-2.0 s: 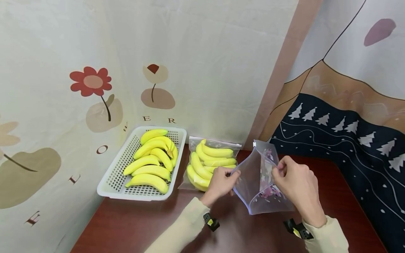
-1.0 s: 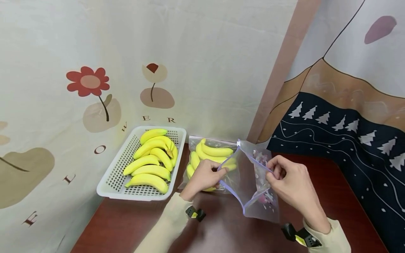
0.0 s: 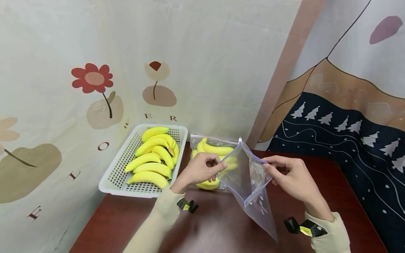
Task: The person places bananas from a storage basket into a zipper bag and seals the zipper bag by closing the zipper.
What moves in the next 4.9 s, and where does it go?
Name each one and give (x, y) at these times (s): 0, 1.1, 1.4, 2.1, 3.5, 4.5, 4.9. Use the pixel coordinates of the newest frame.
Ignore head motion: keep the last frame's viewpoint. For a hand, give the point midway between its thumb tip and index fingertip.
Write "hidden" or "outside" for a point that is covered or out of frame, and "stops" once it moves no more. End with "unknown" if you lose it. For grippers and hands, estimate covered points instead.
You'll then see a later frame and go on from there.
yellow banana: (154, 167) (154, 167) (154, 167) (154, 167) (165, 164) (166, 147) (177, 139)
left hand: (218, 171) (206, 153) (189, 151) (159, 166) (153, 171) (157, 152) (166, 145)
right hand: (258, 166) (259, 160) stops

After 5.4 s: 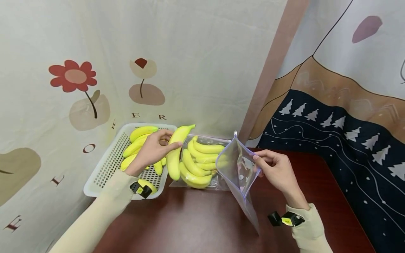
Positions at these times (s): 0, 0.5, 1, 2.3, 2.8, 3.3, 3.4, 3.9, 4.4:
clear zipper bag with purple trim: (240, 179) (238, 179) (239, 180) (232, 183) (231, 183) (236, 181) (236, 181) (241, 181) (242, 181)
yellow banana: (175, 148) (192, 144) (211, 138) (224, 170) (231, 187) (240, 206) (240, 206) (242, 204) (243, 203)
left hand: (174, 141) (190, 135) (205, 130) (222, 161) (222, 157) (216, 149) (212, 147) (191, 144) (160, 157)
right hand: (248, 157) (245, 157) (243, 158) (240, 155) (237, 156) (246, 153) (248, 153) (254, 152) (256, 154)

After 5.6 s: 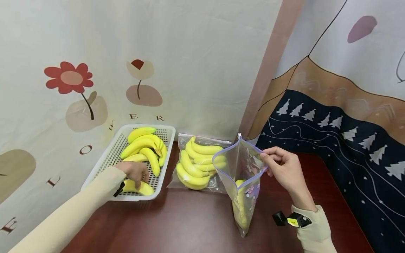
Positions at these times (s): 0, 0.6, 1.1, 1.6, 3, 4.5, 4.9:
yellow banana: (135, 186) (136, 186) (132, 179) (131, 168) (166, 151) (229, 158) (227, 162)
left hand: (136, 187) (134, 188) (133, 179) (138, 165) (177, 136) (230, 157) (231, 162)

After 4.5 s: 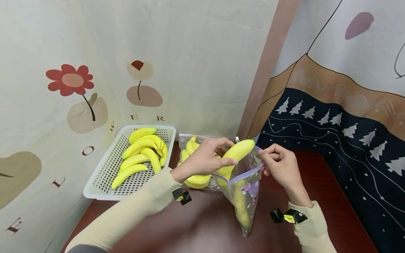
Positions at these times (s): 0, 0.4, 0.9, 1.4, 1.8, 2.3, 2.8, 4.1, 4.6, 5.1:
clear zipper bag with purple trim: (241, 185) (240, 185) (239, 186) (238, 185) (242, 180) (252, 182) stops
yellow banana: (230, 159) (229, 162) (236, 198) (234, 200) (234, 195) stops
left hand: (231, 157) (231, 161) (229, 159) (202, 162) (216, 164) (224, 169) (221, 170) (150, 154) (135, 163) (129, 173)
right hand: (255, 154) (254, 153) (249, 154) (251, 155) (252, 154) (275, 166) (269, 165) stops

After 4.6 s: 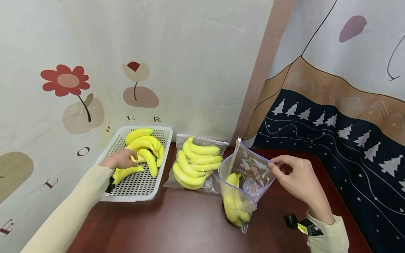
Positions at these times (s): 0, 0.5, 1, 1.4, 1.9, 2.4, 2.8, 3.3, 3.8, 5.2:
yellow banana: (126, 172) (126, 175) (125, 176) (126, 173) (134, 163) (142, 153) (149, 151) (161, 149) (176, 149) (223, 162)
left hand: (131, 164) (125, 173) (124, 176) (126, 173) (134, 161) (139, 150) (147, 146) (159, 146) (177, 144) (224, 154)

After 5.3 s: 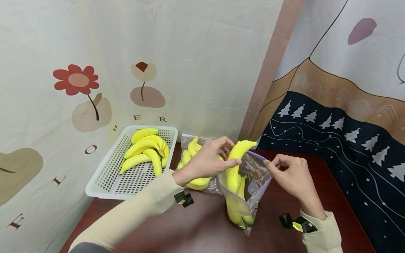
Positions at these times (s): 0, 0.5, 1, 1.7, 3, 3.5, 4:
yellow banana: (234, 164) (235, 167) (234, 173) (248, 191) stops
left hand: (232, 157) (236, 167) (233, 168) (236, 162) (189, 148) (167, 154) (152, 160)

